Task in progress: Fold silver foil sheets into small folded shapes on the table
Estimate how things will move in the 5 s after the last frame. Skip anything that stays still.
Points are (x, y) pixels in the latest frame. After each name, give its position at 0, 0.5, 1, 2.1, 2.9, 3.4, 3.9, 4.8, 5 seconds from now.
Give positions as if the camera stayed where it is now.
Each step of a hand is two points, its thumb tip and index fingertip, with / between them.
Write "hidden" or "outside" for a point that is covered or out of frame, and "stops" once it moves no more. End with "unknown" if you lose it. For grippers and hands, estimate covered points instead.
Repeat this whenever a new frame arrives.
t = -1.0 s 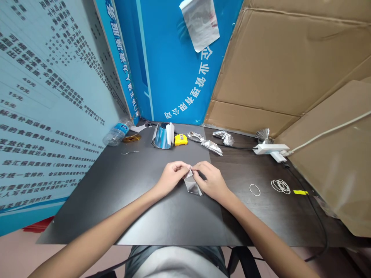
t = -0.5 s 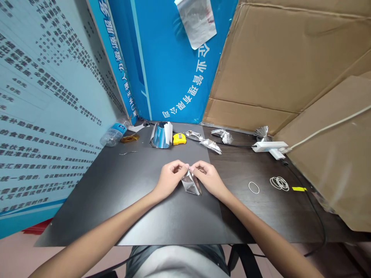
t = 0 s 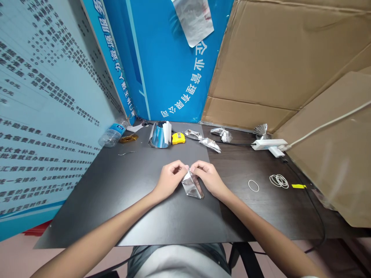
folded silver foil piece: (192, 185) (188, 182) (186, 161) (182, 156) (193, 158) (196, 160) (197, 159) (190, 156) (191, 155)
left hand: (189, 167)/(185, 175) (185, 164)/(182, 170) (177, 155)/(176, 157) (189, 167)/(188, 165) (191, 172)/(190, 173) stops
right hand: (190, 168)/(192, 173) (191, 165)/(189, 172) (195, 162)/(195, 163) (190, 171)/(193, 165) (193, 177)/(187, 176) (193, 174)/(189, 175) (190, 175)/(191, 174) (191, 172)/(193, 169) (191, 172)/(195, 169)

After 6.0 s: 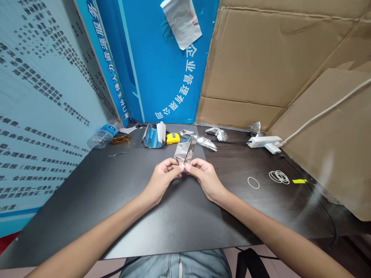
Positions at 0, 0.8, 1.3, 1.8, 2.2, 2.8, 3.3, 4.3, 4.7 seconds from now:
folded silver foil piece: (185, 150) (185, 157) (186, 156) (188, 152) (189, 152) (187, 151) (187, 152) (188, 151) (187, 154)
left hand: (186, 167)/(182, 168) (175, 166)/(175, 158) (175, 162)/(173, 160) (178, 159)/(178, 152) (174, 157)/(177, 149) (174, 158)/(177, 157) (175, 161)/(178, 156) (179, 159)/(176, 147) (182, 164)/(181, 150)
right hand: (185, 167)/(188, 170) (200, 161)/(204, 151) (202, 158)/(199, 157) (204, 153)/(201, 151) (204, 153)/(202, 150) (202, 155)/(201, 153) (201, 157)/(200, 155) (201, 155)/(202, 146) (200, 158)/(200, 150)

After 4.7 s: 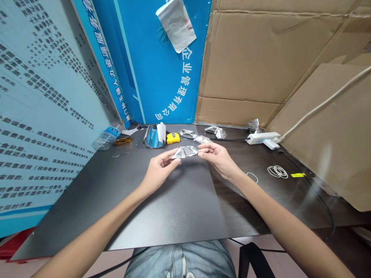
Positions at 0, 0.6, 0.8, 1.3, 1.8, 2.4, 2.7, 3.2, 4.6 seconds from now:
folded silver foil piece: (186, 152) (186, 157) (186, 165) (187, 167) (188, 168) (188, 167) (186, 167) (186, 167) (214, 142)
left hand: (181, 161)/(180, 149) (178, 160)/(180, 157) (175, 167)/(183, 166) (179, 176)/(185, 172) (195, 193)/(186, 169) (182, 170)/(182, 171) (181, 172)/(179, 165) (181, 168)/(181, 168) (202, 143)/(206, 138)
right hand: (198, 155)/(198, 148) (198, 157)/(193, 154) (200, 162)/(192, 164) (197, 173)/(193, 165) (192, 180)/(192, 165) (194, 168)/(195, 168) (195, 171)/(195, 167) (196, 170)/(195, 170) (222, 140)/(224, 141)

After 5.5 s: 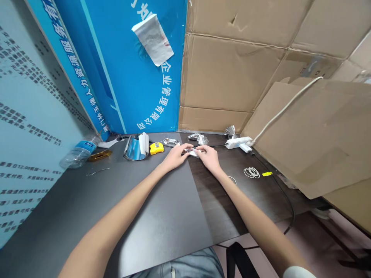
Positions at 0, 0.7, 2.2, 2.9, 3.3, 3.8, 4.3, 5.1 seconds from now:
bundle of folded foil pieces: (192, 154) (192, 153) (162, 190) (163, 191) (169, 193) (169, 196) (168, 192) (169, 190)
left hand: (188, 153)/(193, 148) (188, 155)/(191, 150) (169, 180)/(169, 164) (166, 179)/(169, 176) (175, 183)/(176, 180) (174, 190)/(178, 171) (173, 188)/(171, 165) (174, 190)/(167, 159)
right hand: (197, 151)/(196, 150) (193, 153)/(191, 151) (172, 183)/(170, 164) (176, 182)/(173, 170) (176, 184)/(174, 181) (175, 182)/(177, 184) (180, 182)/(176, 180) (175, 188)/(175, 168)

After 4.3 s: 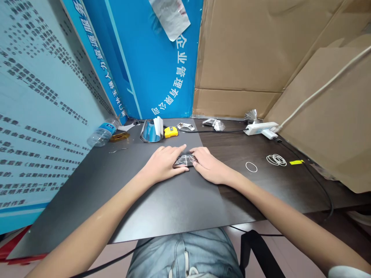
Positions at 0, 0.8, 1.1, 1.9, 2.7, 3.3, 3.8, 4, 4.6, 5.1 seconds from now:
bundle of folded foil pieces: (185, 161) (185, 161) (187, 161) (187, 160) (185, 163) (188, 162) (188, 155) (200, 131) (205, 122) (205, 125)
silver foil sheet with white back: hidden hidden hidden hidden hidden hidden hidden hidden (153, 128) (164, 133)
left hand: (187, 168)/(185, 147) (189, 170)/(181, 141) (190, 166)/(187, 144) (187, 161)/(186, 146) (186, 167)/(181, 148) (179, 168)/(181, 164) (180, 159)/(174, 152) (164, 139)/(155, 133) (165, 134)/(159, 134) (165, 137)/(162, 146)
right hand: (194, 162)/(190, 161) (190, 168)/(189, 150) (187, 172)/(193, 141) (182, 176)/(194, 140) (185, 168)/(186, 150) (197, 166)/(188, 156) (200, 158)/(193, 149) (208, 136)/(204, 131) (197, 140)/(207, 118) (186, 151)/(196, 124)

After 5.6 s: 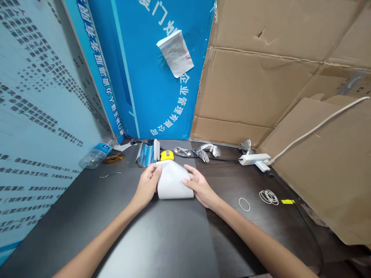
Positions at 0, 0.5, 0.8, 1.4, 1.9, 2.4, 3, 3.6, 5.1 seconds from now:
silver foil sheet with white back: (174, 181) (176, 184) (182, 184) (176, 166) (188, 175) (182, 191) (184, 195) (184, 198) (182, 200)
left hand: (163, 167)/(165, 168) (173, 181)/(172, 173) (177, 188)/(179, 183) (168, 178)/(166, 177) (174, 181)/(182, 177) (176, 184)/(174, 182) stops
right hand: (184, 180)/(183, 166) (182, 185)/(183, 177) (186, 179)/(186, 171) (193, 179)/(190, 169) (194, 167)/(193, 166) (174, 190)/(182, 182) (182, 178)/(182, 180) (183, 180)/(182, 182) (181, 181)/(181, 183)

